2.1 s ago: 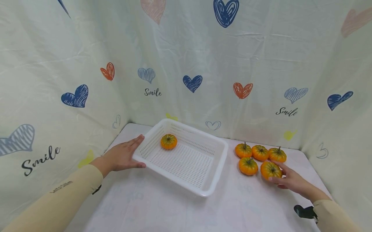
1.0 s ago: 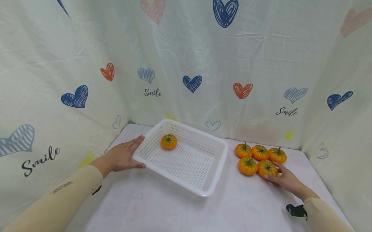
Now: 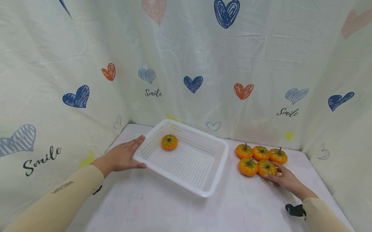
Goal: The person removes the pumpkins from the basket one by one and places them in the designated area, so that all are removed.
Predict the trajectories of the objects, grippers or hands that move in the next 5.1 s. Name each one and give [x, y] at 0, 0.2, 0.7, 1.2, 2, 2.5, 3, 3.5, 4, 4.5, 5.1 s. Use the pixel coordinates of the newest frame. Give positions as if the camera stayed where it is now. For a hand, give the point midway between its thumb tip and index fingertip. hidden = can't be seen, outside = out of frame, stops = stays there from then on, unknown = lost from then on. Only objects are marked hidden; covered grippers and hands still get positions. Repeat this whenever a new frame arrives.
right hand: [269, 170] [269, 170] [271, 171] [280, 168] [235, 132] [199, 127] [182, 131] [177, 135] [172, 138] [168, 143] [164, 144]

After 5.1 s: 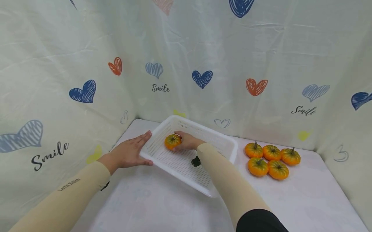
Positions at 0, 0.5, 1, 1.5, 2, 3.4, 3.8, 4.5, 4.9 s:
small orange pumpkin: [173, 142] [173, 143] [176, 142] [181, 141] [193, 136] [239, 148] [248, 153] [271, 160] [284, 163]
right hand: [171, 142] [171, 143] [173, 142] [177, 141] [190, 136] [237, 147] [246, 152] [271, 159] [284, 161]

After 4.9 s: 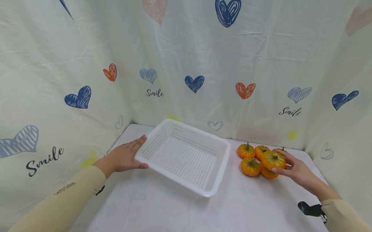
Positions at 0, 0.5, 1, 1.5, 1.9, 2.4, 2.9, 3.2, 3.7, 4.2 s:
small orange pumpkin: [273, 161] [284, 163] [289, 168] [291, 172] [290, 174] [290, 173] [289, 173] [289, 172] [289, 172] hidden
right hand: [274, 160] [285, 164] [291, 167] [293, 170] [293, 173] stops

